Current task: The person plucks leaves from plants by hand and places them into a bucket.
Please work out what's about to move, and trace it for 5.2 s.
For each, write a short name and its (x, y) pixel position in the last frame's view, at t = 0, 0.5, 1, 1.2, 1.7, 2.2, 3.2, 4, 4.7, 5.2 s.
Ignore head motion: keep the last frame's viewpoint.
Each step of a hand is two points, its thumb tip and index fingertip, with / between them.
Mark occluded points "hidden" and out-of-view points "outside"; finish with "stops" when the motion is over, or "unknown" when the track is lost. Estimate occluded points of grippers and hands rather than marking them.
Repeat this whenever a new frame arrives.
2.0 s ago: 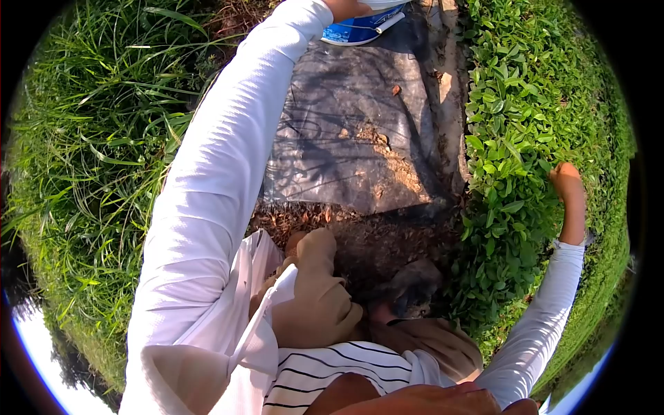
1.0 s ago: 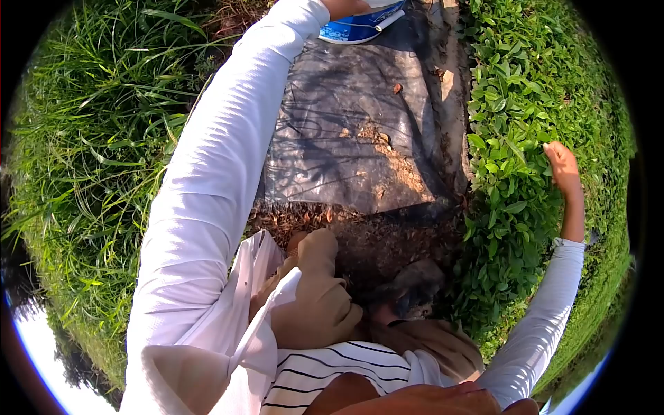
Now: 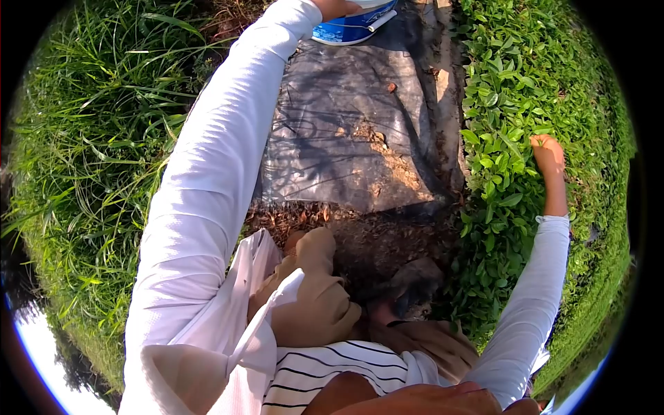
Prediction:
handful of plucked green leaves: hidden (589, 171) (587, 171) (586, 171) (572, 169) (560, 168) (557, 173) (551, 149) (547, 134) (563, 183)
left hand: (352, 6)/outside (363, 5)/outside (347, 8)/outside (360, 10)/outside (352, 7)/outside (359, 6)/outside (353, 7)/outside (346, 5)/outside (351, 2)/outside (368, 8)/outside
right hand: (533, 141)/(537, 141) (582, 154)/(575, 154) (544, 172)/(545, 171) (594, 159)/(588, 155) (556, 175)/(560, 170) (551, 162)/(553, 163) (548, 172)/(555, 170) (545, 142)/(552, 141) (546, 135)/(551, 126) (569, 167)/(564, 167)

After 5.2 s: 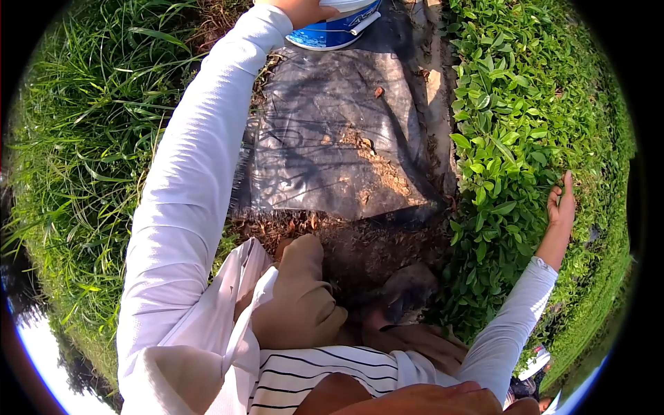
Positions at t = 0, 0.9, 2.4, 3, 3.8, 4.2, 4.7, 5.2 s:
handful of plucked green leaves: (560, 187) (567, 184) (501, 203) (522, 167) (512, 168) (516, 185) outside hidden
left hand: (344, 13)/outside (338, 9)/outside (358, 273)/(393, 243) (315, 378)/(336, 364) (293, 370)/(304, 358) (288, 364)/(307, 352) (294, 366)/(303, 355) (296, 371)/(317, 361)
right hand: (566, 170)/(561, 170) (574, 174)/(568, 171) (484, 198)/(486, 195) (514, 169)/(517, 165) (509, 175)/(509, 161) (510, 185)/(521, 183) outside (566, 142)/(561, 138)

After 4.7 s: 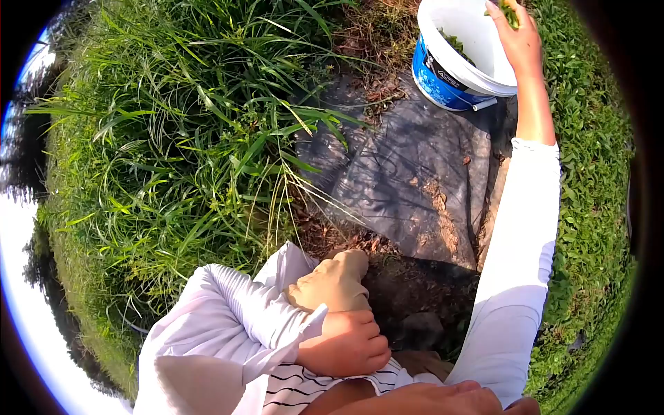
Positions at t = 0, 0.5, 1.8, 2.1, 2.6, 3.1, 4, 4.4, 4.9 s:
handful of plucked green leaves: hidden hidden hidden hidden hidden hidden (548, 276) (551, 278) (570, 293)
left hand: (369, 357)/(385, 347) (370, 361)/(392, 355) (424, 344)/(406, 355) (497, 290)/(477, 309) (582, 235)/(575, 226) (517, 356)/(514, 347) (536, 385)/(532, 381) (539, 387)/(533, 383) (560, 381)/(552, 384)
right hand: (506, 19)/(520, 18) (586, 249)/(584, 246) (553, 314)/(555, 316) (573, 313)/(570, 309) (551, 288)/(558, 285) (550, 285)/(556, 280) (544, 279)/(553, 272) (547, 275)/(555, 271) (567, 281)/(567, 281)

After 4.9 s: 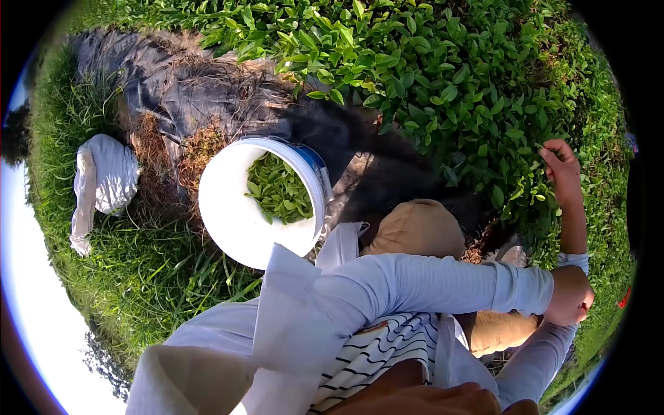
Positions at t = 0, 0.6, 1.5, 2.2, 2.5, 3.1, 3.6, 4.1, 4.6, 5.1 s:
handful of plucked green leaves: (553, 155) (524, 155) (536, 204) (548, 210) (560, 221) (564, 231) (547, 200) (554, 201) (579, 189) (581, 210)
left hand: (576, 317)/(573, 315) (576, 293)/(573, 294) (563, 297)/(559, 297) (554, 293)/(548, 291) (527, 273)/(524, 268) (533, 226)/(544, 211) (521, 232)/(527, 219) (519, 233)/(524, 219) stops
right hand: (538, 152)/(539, 151) (513, 153)/(516, 152) (526, 203)/(530, 201) (539, 201)/(541, 201) (555, 210)/(555, 206) (566, 228)/(565, 222) (546, 198)/(551, 190) (549, 198)/(549, 194) (569, 189)/(572, 186) (566, 206)/(571, 204)

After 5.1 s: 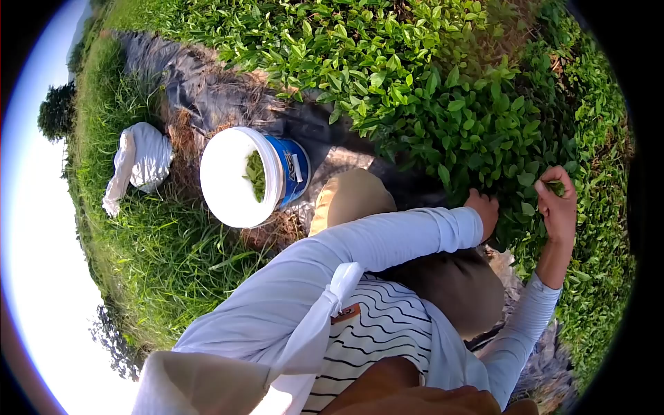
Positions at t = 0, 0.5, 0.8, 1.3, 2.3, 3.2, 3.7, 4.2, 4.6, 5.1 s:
handful of plucked green leaves: (554, 188) (513, 167) (522, 157) (575, 184) (529, 169) (515, 147) (523, 140) (513, 163) (535, 134) (548, 151)
left hand: (479, 225)/(487, 212) (479, 226)/(484, 214) (477, 227)/(482, 217) (500, 185)/(500, 175) (483, 207)/(496, 188) (478, 206)/(484, 190) stops
right hand: (531, 183)/(538, 181) (503, 162)/(507, 154) (508, 155)/(511, 145) (566, 172)/(569, 168) (512, 159)/(511, 156) (496, 138)/(501, 137) (506, 135)/(510, 134) (503, 163)/(503, 149) (521, 128)/(526, 123) (537, 135)/(539, 132)

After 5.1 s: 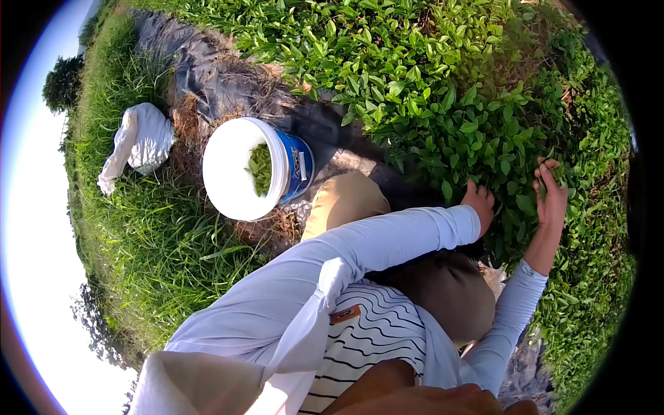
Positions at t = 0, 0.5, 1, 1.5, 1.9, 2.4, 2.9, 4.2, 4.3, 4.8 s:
handful of plucked green leaves: (551, 176) (528, 154) (538, 134) (576, 179) (528, 155) (536, 140) (519, 141) (528, 135) (530, 137) (548, 173)
left hand: (478, 225)/(486, 210) (477, 224)/(485, 210) (475, 226)/(484, 210) (476, 224)/(484, 210) (478, 224)/(485, 210) (481, 221)/(487, 209) (479, 223)/(486, 210) (482, 206)/(488, 188) (481, 204)/(487, 188) (513, 181)/(520, 148)
right hand: (543, 161)/(545, 157) (519, 147)/(526, 143) (532, 138)/(536, 124) (564, 158)/(565, 153) (518, 148)/(522, 143) (521, 132)/(535, 130) (506, 138)/(513, 137) (513, 127)/(522, 126) (514, 128)/(520, 127) (554, 157)/(552, 156)

